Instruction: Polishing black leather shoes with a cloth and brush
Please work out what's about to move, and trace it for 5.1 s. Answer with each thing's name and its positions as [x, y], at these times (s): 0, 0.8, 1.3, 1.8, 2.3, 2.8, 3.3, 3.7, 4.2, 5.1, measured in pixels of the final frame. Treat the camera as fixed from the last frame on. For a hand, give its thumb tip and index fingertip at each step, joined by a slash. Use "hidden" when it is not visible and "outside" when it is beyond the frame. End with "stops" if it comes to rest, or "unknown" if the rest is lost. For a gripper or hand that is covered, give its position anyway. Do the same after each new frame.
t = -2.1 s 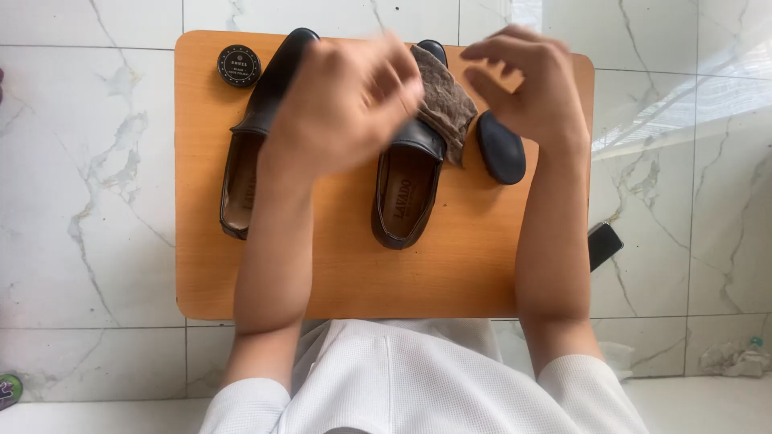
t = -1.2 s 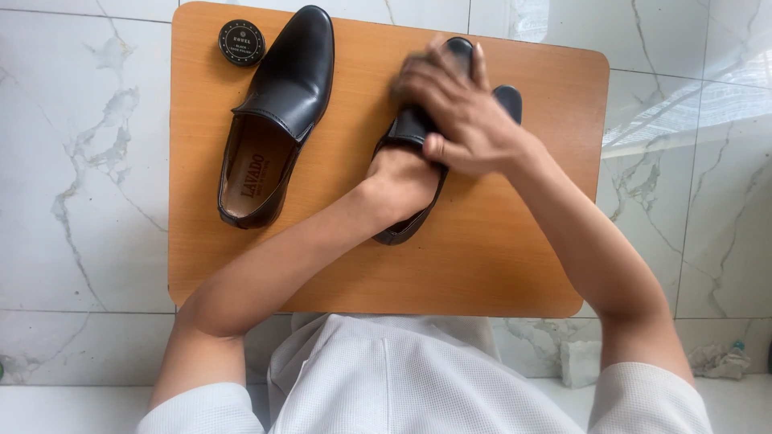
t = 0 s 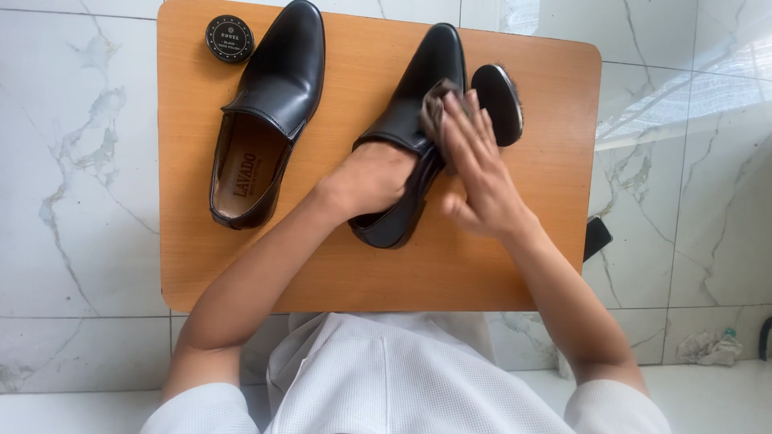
black leather loafer: [414, 130] [405, 138] [409, 136] [420, 102] [419, 104] [422, 95] [417, 110] [417, 103] [419, 114] [417, 115]
brown polishing cloth: [439, 111] [418, 80] [430, 85] [405, 143] [385, 194] [382, 194] [423, 109] [411, 113] [452, 45] [458, 32]
left hand: [400, 168]/[410, 175] [393, 175]/[393, 179] [398, 164]/[398, 163] [407, 144]/[407, 145] [406, 136]/[407, 138] [404, 126]/[405, 130] [399, 135]/[401, 140] [394, 133]/[398, 139] [392, 132]/[396, 139] [374, 132]/[383, 146]
right hand: [442, 216]/[440, 116] [421, 147]/[429, 60] [404, 175]/[438, 78] [372, 234]/[418, 141] [349, 282]/[379, 195] [363, 276]/[386, 184] [434, 112]/[448, 51] [398, 136]/[417, 140] [447, 54]/[463, 70] [451, 30]/[470, 47]

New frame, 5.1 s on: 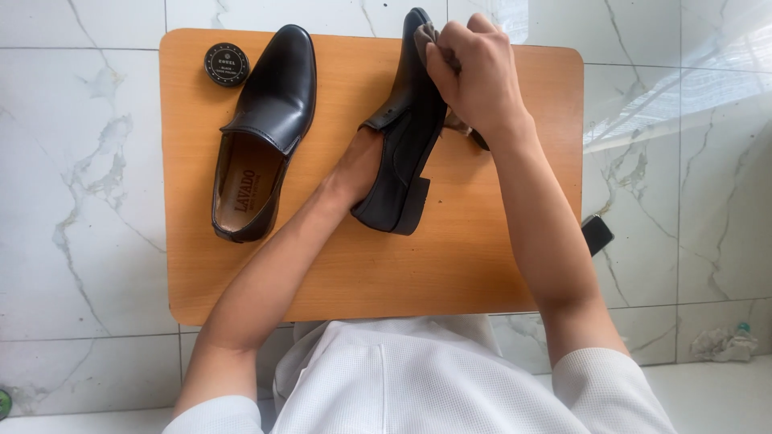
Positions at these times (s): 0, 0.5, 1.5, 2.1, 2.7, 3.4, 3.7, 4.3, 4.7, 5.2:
black leather loafer: [408, 127] [408, 128] [408, 126] [403, 133] [404, 129] [407, 128] [409, 126] [403, 129] [373, 145] [389, 152]
brown polishing cloth: [434, 48] [419, 14] [427, 13] [438, 86] [424, 128] [391, 200] [409, 170] [431, 120] [445, 145] [441, 152]
left hand: [368, 146]/[377, 158] [384, 137]/[391, 150] [376, 136]/[380, 143] [368, 144]/[373, 151] [379, 130]/[376, 134] [387, 131]/[390, 133] [395, 135]/[400, 139] [390, 140]/[371, 164] [359, 176]/[353, 187] [388, 145]/[355, 115]
right hand: [431, 47]/[450, 61] [419, 12]/[440, 26] [415, 2]/[440, 22] [441, 91]/[456, 112] [417, 143]/[433, 158] [389, 210]/[400, 221] [403, 186]/[416, 199] [438, 122]/[439, 143] [453, 102]/[440, 114] [436, 105]/[433, 120]

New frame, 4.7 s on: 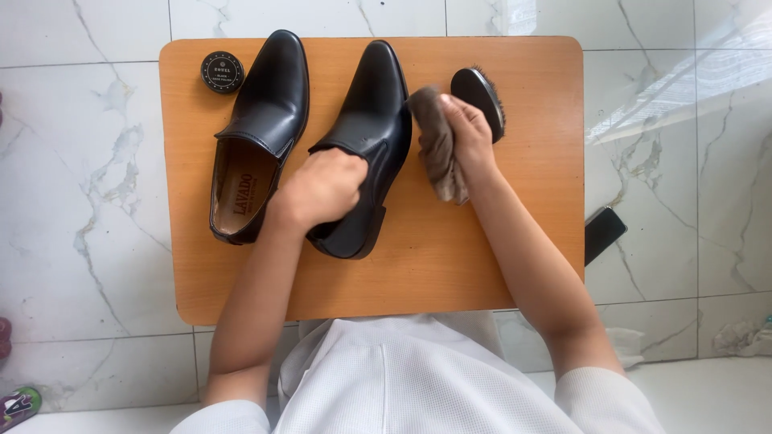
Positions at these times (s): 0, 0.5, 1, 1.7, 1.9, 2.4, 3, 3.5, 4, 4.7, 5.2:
black leather loafer: [368, 145] [375, 152] [384, 126] [383, 160] [380, 163] [380, 173] [373, 186] [381, 175] [382, 175] [374, 186] [379, 182]
brown polishing cloth: [435, 142] [432, 150] [419, 138] [449, 95] [420, 76] [396, 92] [378, 143] [394, 202] [377, 245] [379, 171] [390, 113]
left hand: [354, 176]/[349, 188] [372, 145]/[342, 117] [348, 69]/[373, 61] [386, 126]/[404, 68] [383, 121]/[401, 71] [380, 102]/[402, 77] [385, 95]/[405, 89] [402, 102]/[409, 93] [401, 99]/[406, 93] [401, 99]/[411, 89] [391, 101]/[410, 88]
right hand: [441, 99]/[429, 111] [425, 103]/[422, 118] [414, 130]/[428, 134] [464, 93]/[471, 85] [438, 81]/[432, 83] [409, 92]/[419, 101] [369, 171]/[390, 173] [362, 264]/[372, 262] [347, 309]/[360, 304] [370, 175]/[396, 174] [392, 99]/[414, 121]

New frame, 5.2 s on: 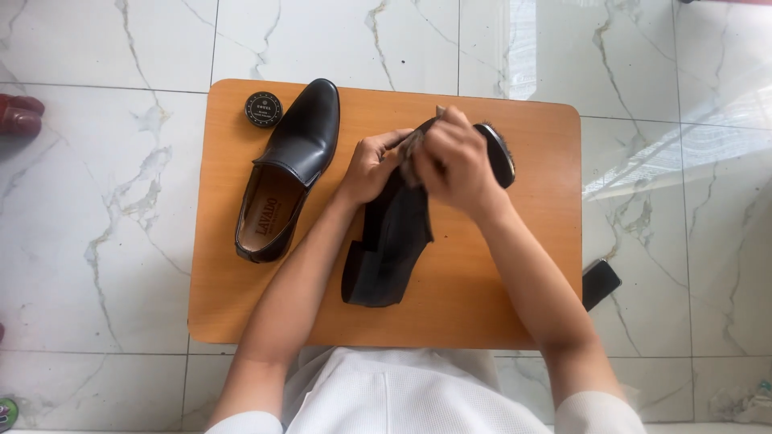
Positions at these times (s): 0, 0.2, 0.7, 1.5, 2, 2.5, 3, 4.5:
brown polishing cloth: [414, 154] [408, 171] [425, 142] [414, 147] [390, 195] [388, 222] [402, 194] [409, 170]
left hand: [413, 144]/[430, 135] [412, 142]/[428, 135] [413, 142]/[429, 133] [408, 143]/[424, 139] [401, 136]/[425, 129] [394, 138]/[418, 131] [367, 162]/[409, 118] [367, 151]/[389, 103]
right hand: [417, 143]/[434, 162] [407, 171]/[420, 185] [432, 133]/[444, 144] [420, 139]/[434, 150] [389, 181]/[414, 201] [386, 213]/[410, 230] [401, 179]/[421, 194] [406, 160]/[411, 181]

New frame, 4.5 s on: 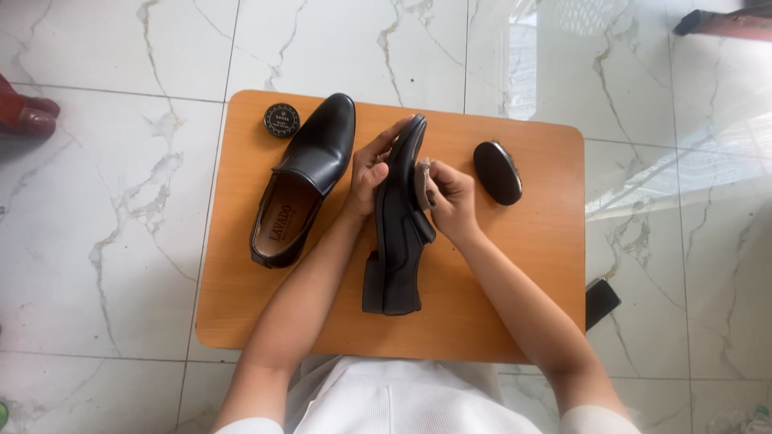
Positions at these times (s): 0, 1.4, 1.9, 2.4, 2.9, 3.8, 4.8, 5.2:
black leather loafer: [399, 217] [398, 216] [401, 206] [410, 202] [410, 202] [245, 234] [239, 215] [239, 215]
black leather loafer: [303, 180] [303, 180] [303, 180] [303, 180] [303, 180] [146, 206] [420, 171] [435, 171]
brown polishing cloth: [423, 184] [427, 203] [450, 190] [456, 185] [445, 198] [331, 246] [419, 209] [426, 201]
left hand: [385, 164]/[406, 120] [389, 162]/[410, 120] [406, 148]/[421, 120] [404, 138]/[410, 129] [330, 232]/[318, 217] [179, 339]/[146, 355] [390, 207]/[398, 217] [423, 190]/[418, 189]
right hand: [422, 174]/[425, 194] [417, 198]/[427, 204] [456, 162]/[465, 185] [463, 156]/[467, 179] [450, 206]/[449, 186] [243, 244]/[241, 210] [381, 255]/[387, 255] [390, 242]/[396, 241]

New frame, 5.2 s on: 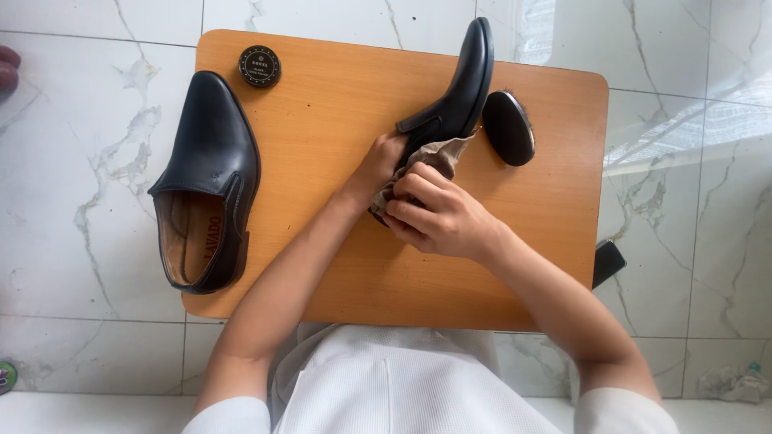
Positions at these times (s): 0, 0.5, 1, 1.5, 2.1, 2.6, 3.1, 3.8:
black leather loafer: [437, 127] [436, 134] [438, 142] [436, 140] [435, 143] [435, 149] [427, 160] [432, 163]
brown polishing cloth: [425, 165] [444, 138] [422, 188] [428, 173] [417, 191] [431, 199] [450, 139] hidden
left hand: [423, 150]/[417, 149] [402, 170]/[403, 175] [416, 176]/[419, 171] [417, 181]/[417, 171] [412, 178]/[418, 175] [404, 178]/[407, 178] [393, 182]/[397, 186] [391, 186]/[392, 186]
right hand: [382, 213]/[390, 211] [416, 143]/[423, 157] [387, 227]/[404, 233] [394, 205]/[413, 211] [408, 209]/[429, 211] [417, 212]/[437, 215] [453, 132]/[466, 138] [451, 95]/[470, 104]

